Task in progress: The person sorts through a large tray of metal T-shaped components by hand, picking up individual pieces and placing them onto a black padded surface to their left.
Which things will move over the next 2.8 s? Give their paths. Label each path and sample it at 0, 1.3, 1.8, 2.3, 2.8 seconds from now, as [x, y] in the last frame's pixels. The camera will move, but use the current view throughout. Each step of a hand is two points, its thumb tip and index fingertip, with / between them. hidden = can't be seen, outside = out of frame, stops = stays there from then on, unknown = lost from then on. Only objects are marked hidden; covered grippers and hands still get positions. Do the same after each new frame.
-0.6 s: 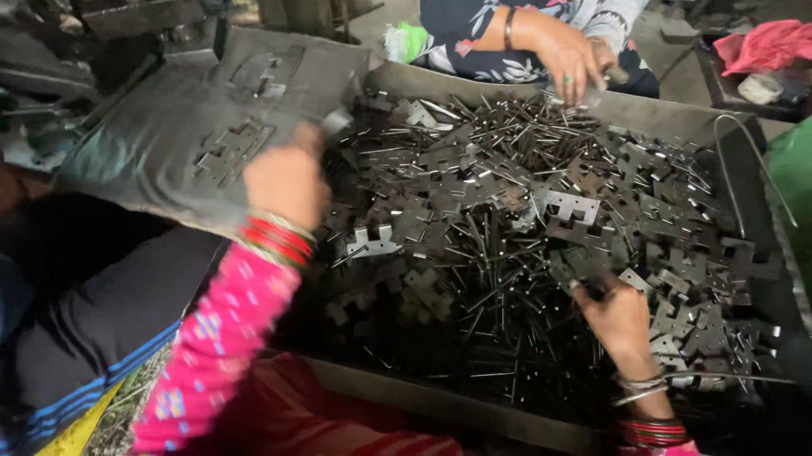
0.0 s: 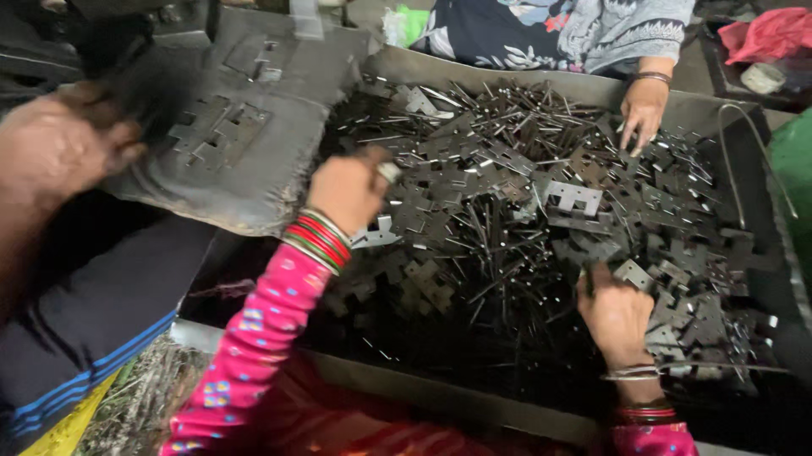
notched metal hinge plate: hidden [452, 207] [524, 325] [340, 121] [193, 140]
notched metal hinge plate: [591, 257] [600, 299] [530, 325] [340, 121] [193, 140]
left hand: [373, 178]/[379, 159] [419, 223]/[420, 201] [521, 335]/[522, 293] [320, 172]/[314, 150] [336, 185]/[329, 171]
right hand: [581, 280]/[594, 278] [579, 304]/[589, 294] [551, 303]/[540, 295] [573, 289]/[594, 276] [587, 284]/[604, 271]

